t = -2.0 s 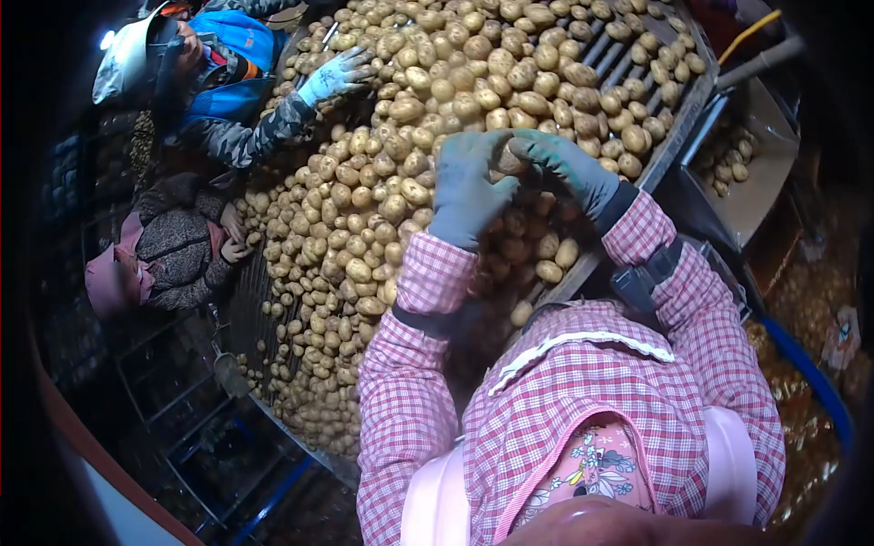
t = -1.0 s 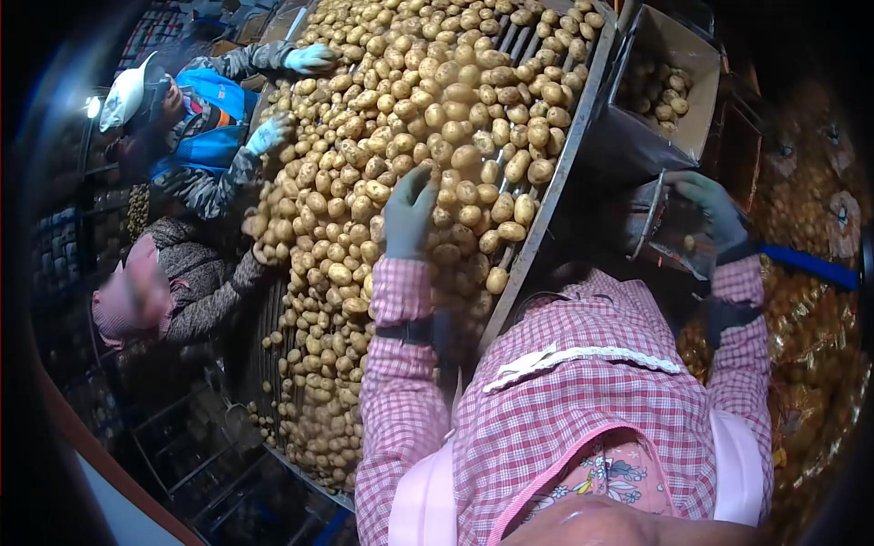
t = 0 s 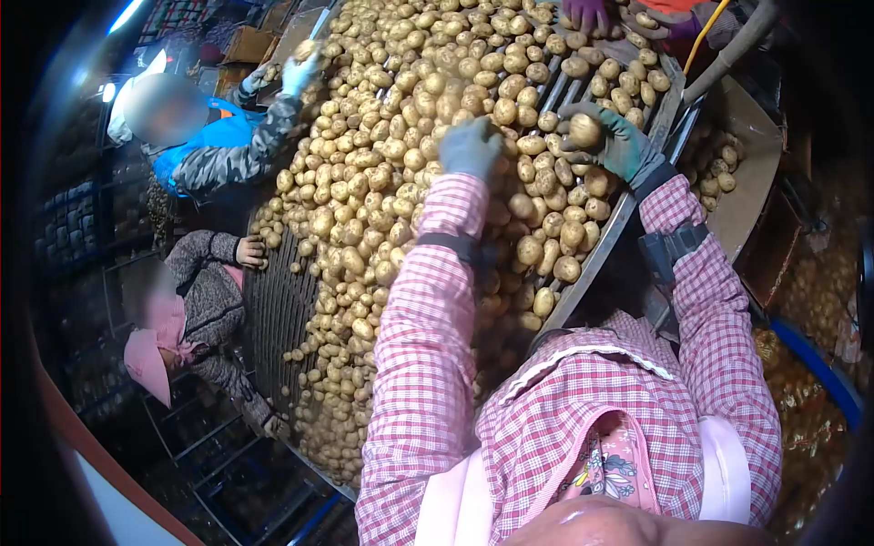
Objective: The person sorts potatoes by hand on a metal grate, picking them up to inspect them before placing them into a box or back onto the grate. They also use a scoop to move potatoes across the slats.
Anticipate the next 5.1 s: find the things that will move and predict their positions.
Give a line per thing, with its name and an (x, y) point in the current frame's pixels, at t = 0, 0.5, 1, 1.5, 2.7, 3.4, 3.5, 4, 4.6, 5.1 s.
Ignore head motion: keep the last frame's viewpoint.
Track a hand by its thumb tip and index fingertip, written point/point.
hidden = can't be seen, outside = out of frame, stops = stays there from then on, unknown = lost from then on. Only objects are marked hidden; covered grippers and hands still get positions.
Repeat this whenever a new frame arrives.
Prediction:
yellow-brown potato: (584, 131) (565, 148) (635, 211) hidden hidden hidden hidden hidden hidden hidden
yellow-brown potato: hidden hidden hidden hidden (499, 70) (492, 111) (485, 118) (486, 141) (474, 245) (524, 222)
yellow-brown potato: hidden hidden hidden hidden hidden (379, 161) (360, 185) hidden hidden hidden
left hand: (497, 136)/(485, 126) (478, 122)/(463, 114) (506, 172)/(504, 158) (516, 166)/(508, 146) (393, 78)/(384, 76) (360, 142)/(377, 142) (354, 166)/(357, 166) (380, 132)/(374, 128) (422, 203)/(425, 189) (397, 191)/(410, 172)
right hand: (589, 114)/(566, 113) (546, 121)/(531, 123) (626, 177)/(603, 174) (541, 113)/(534, 114) (491, 46)/(479, 63) (466, 93)/(455, 101) (458, 102)/(449, 112) (453, 124)/(451, 134) (444, 221)/(434, 234) (513, 176)/(483, 194)

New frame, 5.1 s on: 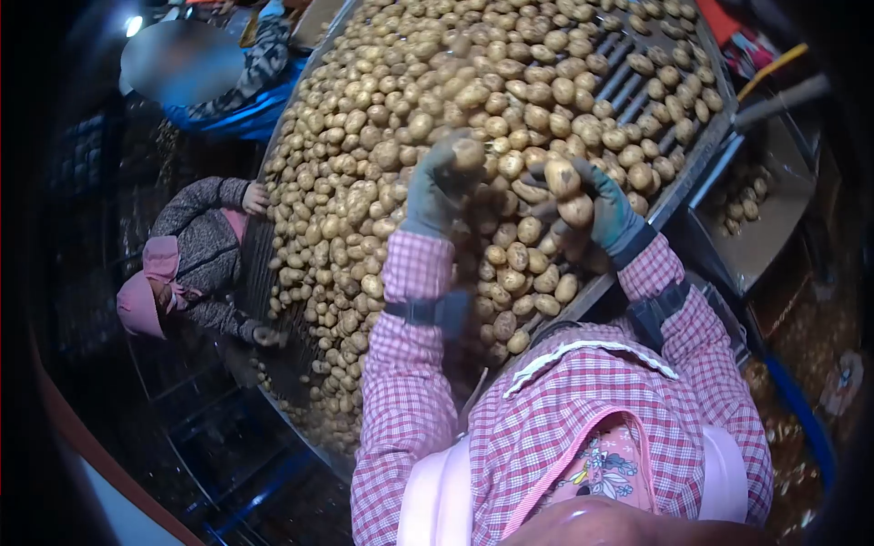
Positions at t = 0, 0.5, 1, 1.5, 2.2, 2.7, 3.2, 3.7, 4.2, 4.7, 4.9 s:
yellow-brown potato: (576, 209) (648, 261) hidden hidden hidden hidden hidden hidden hidden hidden hidden
yellow-brown potato: (561, 176) (650, 225) hidden hidden hidden hidden hidden hidden hidden hidden hidden
yellow-brown potato: (466, 154) (619, 231) hidden hidden hidden hidden hidden hidden hidden hidden hidden
brown oval potato: hidden hidden hidden hidden (508, 190) (501, 220) (527, 255) (542, 249) (544, 337) (564, 373) (597, 393)
yellow-brown potato: hidden hidden hidden hidden hidden hidden (495, 241) (512, 232) (516, 330) (538, 368) (575, 385)
yellow-brown potato: hidden hidden hidden hidden hidden hidden hidden (411, 175) (515, 279) (533, 327) (583, 348)
left hand: (447, 150)/(462, 133) (554, 226)/(561, 204) (493, 268)/(502, 254) (376, 201)/(371, 201) (377, 127)/(370, 121) (356, 134)/(348, 123) (371, 143)/(359, 135) (391, 166)/(415, 157) (502, 264)/(507, 251) (529, 338)/(533, 302) (582, 357)/(587, 318)
right hand: (575, 160)/(539, 170) (684, 211)/(633, 202) (775, 221)/(767, 205) (569, 200)/(552, 200) (500, 156)/(487, 174) (482, 198)/(468, 202) (501, 225)/(481, 224) (520, 216)/(497, 217) (517, 298)/(505, 310) (541, 344)/(516, 349) (592, 365)/(557, 361)

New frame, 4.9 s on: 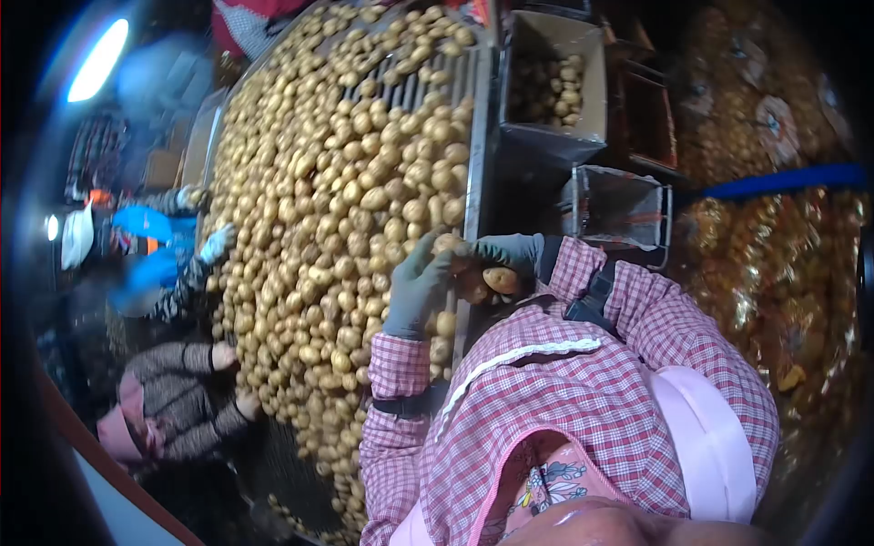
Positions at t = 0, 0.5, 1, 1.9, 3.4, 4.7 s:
brown oval potato: (501, 280) (667, 167) hidden hidden hidden hidden
yellow-brown potato: (472, 287) (648, 146) hidden hidden hidden hidden
yellow-brown potato: (451, 250) (665, 120) hidden hidden hidden hidden
brown oval potato: hidden hidden hidden (377, 336) (408, 353) hidden
left hand: (449, 252)/(443, 232) (513, 180)/(517, 158) (387, 324)/(382, 311) (352, 344)/(341, 333) (373, 365)/(367, 342) (335, 419)/(322, 427)
right hand: (461, 250)/(445, 281) (676, 122)/(641, 131) (490, 96)/(478, 100) (351, 327)/(356, 340) (374, 347)/(376, 357) (405, 395)/(406, 393)

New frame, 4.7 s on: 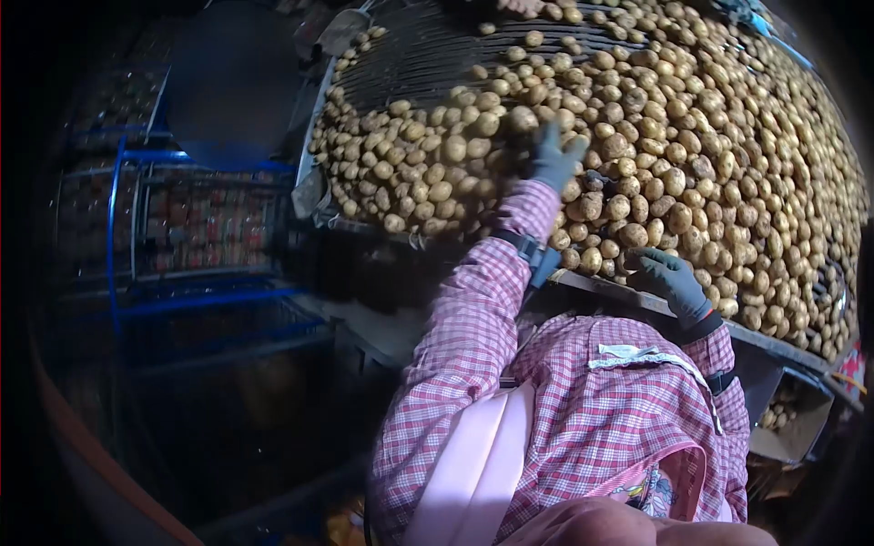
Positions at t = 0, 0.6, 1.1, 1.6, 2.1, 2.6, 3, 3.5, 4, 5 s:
metal scoop with green handle: (309, 194) (309, 194) (295, 193) (313, 182) (310, 179) (320, 178) (330, 157) (393, 142) (488, 157) (564, 205)
left hand: (587, 143)/(558, 116) (350, 221)/(335, 222) (326, 205)/(330, 207) (315, 203)/(314, 206) (313, 201)/(311, 197) (323, 189)/(317, 184) (320, 175)/(319, 168) (400, 219)/(402, 201) (448, 150)/(456, 129) (498, 213)/(506, 209)
right hand: (645, 261)/(633, 252) (589, 237)/(577, 237) (356, 220)/(354, 218) (367, 232)/(366, 226) (388, 210)/(395, 210) (338, 211)/(352, 192) (363, 178)/(371, 172) (414, 201)/(426, 195) (493, 235)/(499, 227) (556, 272)/(550, 269)

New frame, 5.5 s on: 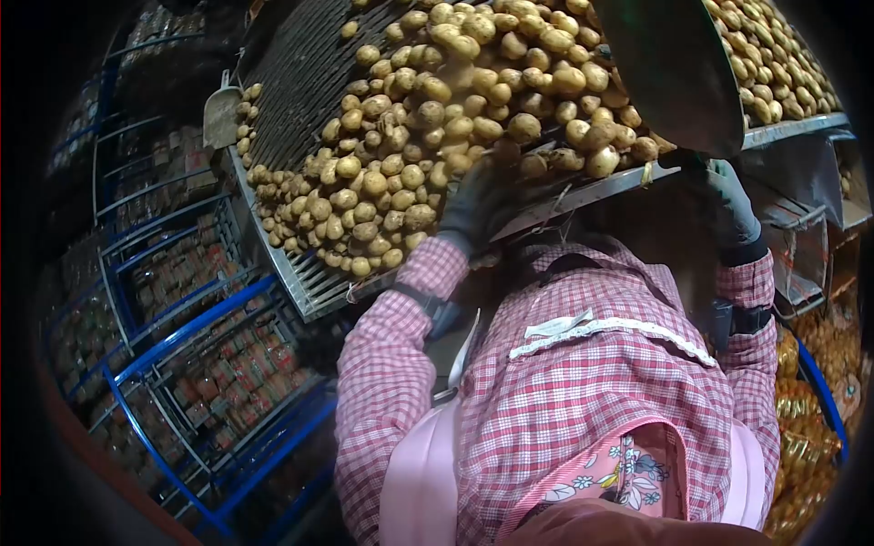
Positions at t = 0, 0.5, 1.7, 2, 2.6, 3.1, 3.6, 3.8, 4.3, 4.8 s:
metal scoop with green handle: (675, 75) (514, 60) (328, 269) (324, 276) (389, 143) outside hidden outside (294, 276) (300, 240)
left hand: (511, 207)/(515, 184) (436, 193)/(410, 169) (277, 271)/(300, 251) (278, 253)/(288, 241) (337, 96)/(341, 84) outside unknown
right hand: (701, 163)/(673, 156) (605, 169)/(584, 175) (383, 276)/(389, 271) (372, 279)/(379, 269) (459, 174)/(466, 179) (591, 17)/(591, 25) outside outside (343, 288)/(355, 277) (340, 259)/(350, 250)

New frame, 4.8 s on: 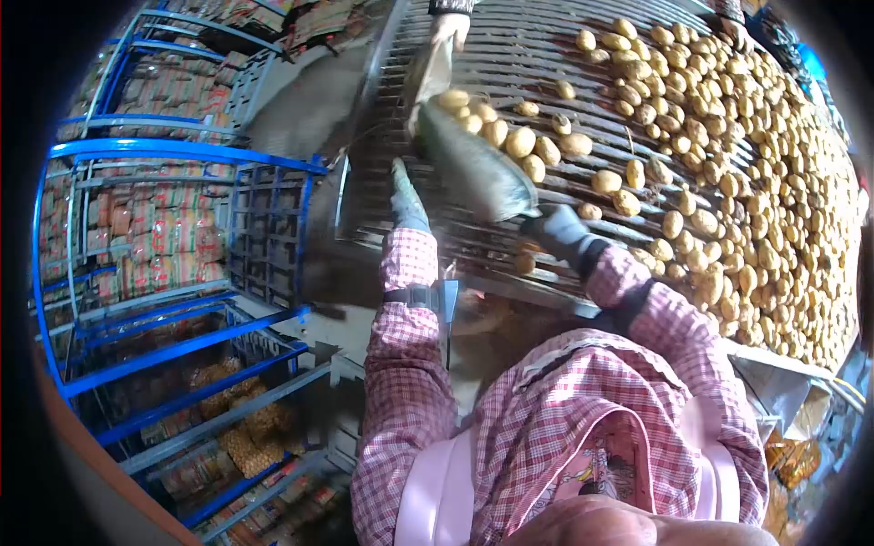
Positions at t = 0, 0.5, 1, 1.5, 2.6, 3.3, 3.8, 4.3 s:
metal scoop with green handle: (478, 167) (737, 204) (754, 238) (601, 276) (740, 252) (823, 231) (849, 228) (674, 231)
left hand: (391, 159)/(402, 160) (544, 260)/(522, 220) (657, 233)/(645, 202) (581, 224)/(548, 198) (754, 201)/(737, 190) (841, 203)/(824, 188) unknown
right hand: (520, 227)/(524, 224) (729, 280)/(723, 279) (751, 312)/(744, 314) (641, 319)/(636, 312) (749, 308)/(743, 310) (817, 281)/(813, 284) (828, 275)/(826, 278) (702, 282)/(690, 276)

